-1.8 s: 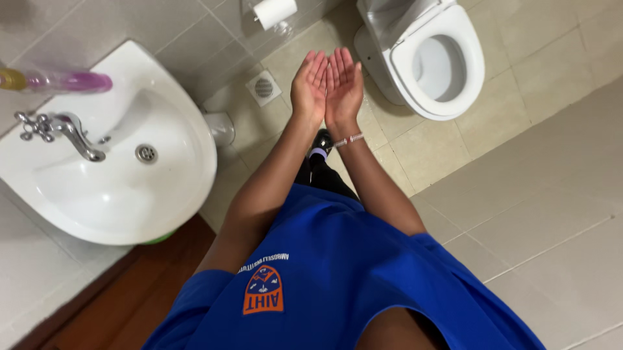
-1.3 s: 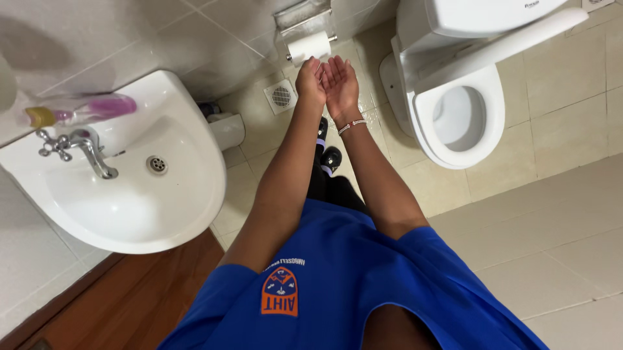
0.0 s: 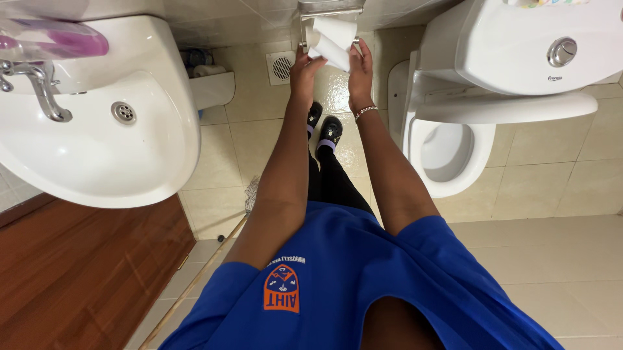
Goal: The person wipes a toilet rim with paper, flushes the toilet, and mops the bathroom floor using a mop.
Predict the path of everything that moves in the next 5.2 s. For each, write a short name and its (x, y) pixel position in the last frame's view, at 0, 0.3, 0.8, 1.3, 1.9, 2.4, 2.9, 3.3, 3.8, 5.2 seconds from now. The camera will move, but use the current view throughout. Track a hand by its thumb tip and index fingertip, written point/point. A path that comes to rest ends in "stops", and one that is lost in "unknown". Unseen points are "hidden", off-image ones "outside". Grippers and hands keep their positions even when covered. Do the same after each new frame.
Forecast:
white toilet paper roll: (331, 35) (329, 41) (327, 47) (328, 45) (329, 51) (329, 47) (329, 51) (329, 52) (335, 46) (335, 46)
torn piece of white toilet paper: hidden hidden hidden hidden hidden hidden hidden (331, 120) (342, 113) (432, 199)
left hand: (326, 57)/(324, 47) (330, 66)/(328, 66) (341, 106)/(323, 89) (328, 73)/(327, 69) (317, 123)/(317, 111) (333, 71)/(338, 68) (337, 86)/(334, 81) (342, 106)/(342, 104) (347, 103)/(340, 88) (438, 182)/(430, 176)
right hand: (354, 53)/(360, 39) (349, 54)/(349, 47) (354, 59)/(350, 59) (338, 71)/(342, 61) (340, 61)/(341, 62) (334, 74)/(341, 64) (344, 56)/(347, 76) (345, 56)/(342, 72) (377, 84)/(378, 82) (442, 214)/(448, 206)

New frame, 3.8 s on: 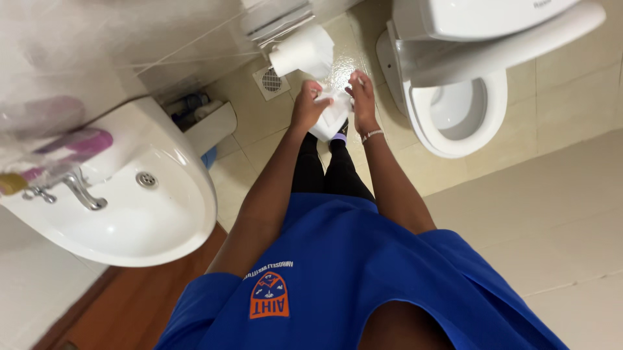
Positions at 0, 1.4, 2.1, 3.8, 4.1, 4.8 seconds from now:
torn piece of white toilet paper: (331, 114) (450, 165) (444, 84) hidden hidden (472, 138)
left hand: (332, 103)/(321, 91) (452, 146)/(443, 142) (442, 106)/(458, 83) unknown
right hand: (354, 76)/(356, 72) (463, 179)/(470, 168) (473, 117)/(450, 109) (492, 127)/(473, 112) (489, 144)/(472, 129) (481, 144)/(466, 140)

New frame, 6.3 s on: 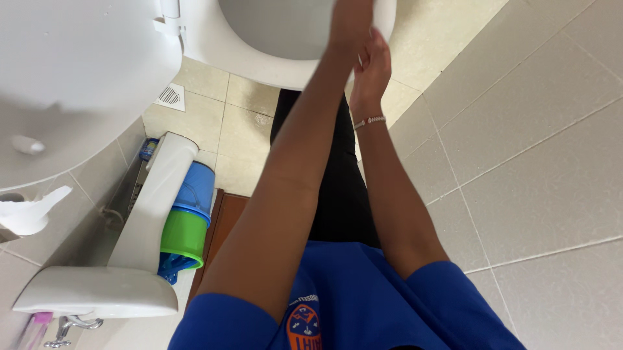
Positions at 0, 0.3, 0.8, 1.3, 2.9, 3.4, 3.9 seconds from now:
torn piece of white toilet paper: hidden (374, 24) (308, 67) hidden (333, 79) hidden hidden
right hand: (378, 42)/(373, 30) (368, 72)/(373, 64) (321, 92)/(322, 88) (282, 93)/(283, 65) (369, 105)/(354, 90) (343, 101)/(329, 87) (356, 102)/(345, 87)

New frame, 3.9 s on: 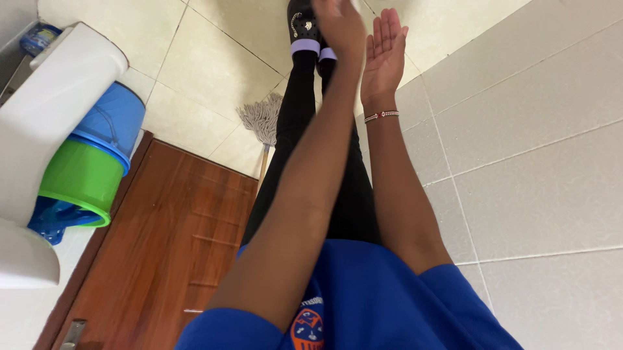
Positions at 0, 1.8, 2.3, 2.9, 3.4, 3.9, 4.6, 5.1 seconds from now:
right hand: (407, 33)/(392, 11) (437, 37)/(420, 15) (434, 31)/(414, 6) (464, 32)/outside outside unknown

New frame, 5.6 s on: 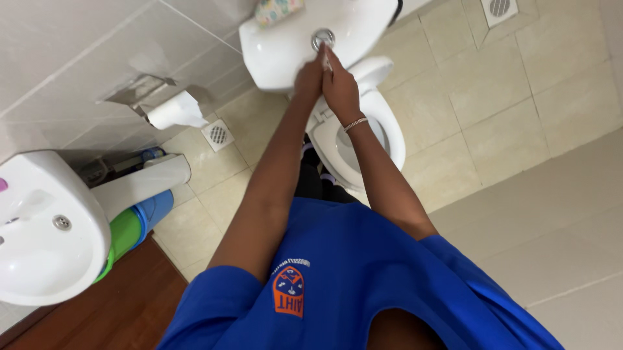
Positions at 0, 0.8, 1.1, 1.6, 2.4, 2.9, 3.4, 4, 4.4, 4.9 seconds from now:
left hand: (326, 70)/(321, 47) (331, 71)/(320, 64) (332, 60)/(321, 57) (331, 60)/(320, 54) (331, 59)/(321, 50) (332, 58)/(321, 52) (331, 62)/(321, 53) (318, 83)/(314, 60) (282, 119)/(287, 94) (226, 222)/(217, 184)
right hand: (325, 69)/(327, 47) (312, 50)/(324, 44) (314, 38)/(320, 51) (312, 37)/(319, 53) (312, 37)/(319, 53) (311, 39)/(319, 53) (310, 41)/(320, 56) (322, 66)/(325, 51) (346, 105)/(319, 87) (279, 173)/(243, 163)

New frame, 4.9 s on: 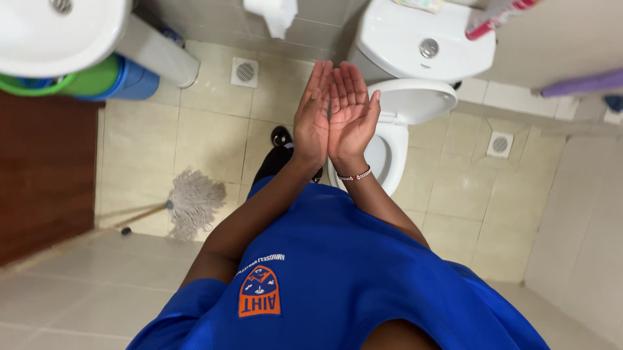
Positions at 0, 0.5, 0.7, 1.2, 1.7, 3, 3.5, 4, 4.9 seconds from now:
string mop with wooden handle: (146, 214) (146, 214) (146, 214) (146, 214) (146, 214) (146, 214) (146, 214) outside outside
left hand: (315, 93)/(319, 65) (151, 139)/(147, 105) (62, 185)/(59, 150) outside outside outside outside outside outside
right hand: (379, 92)/(352, 66) (223, 95)/(190, 84) (132, 126)/(100, 121) outside outside outside outside outside outside

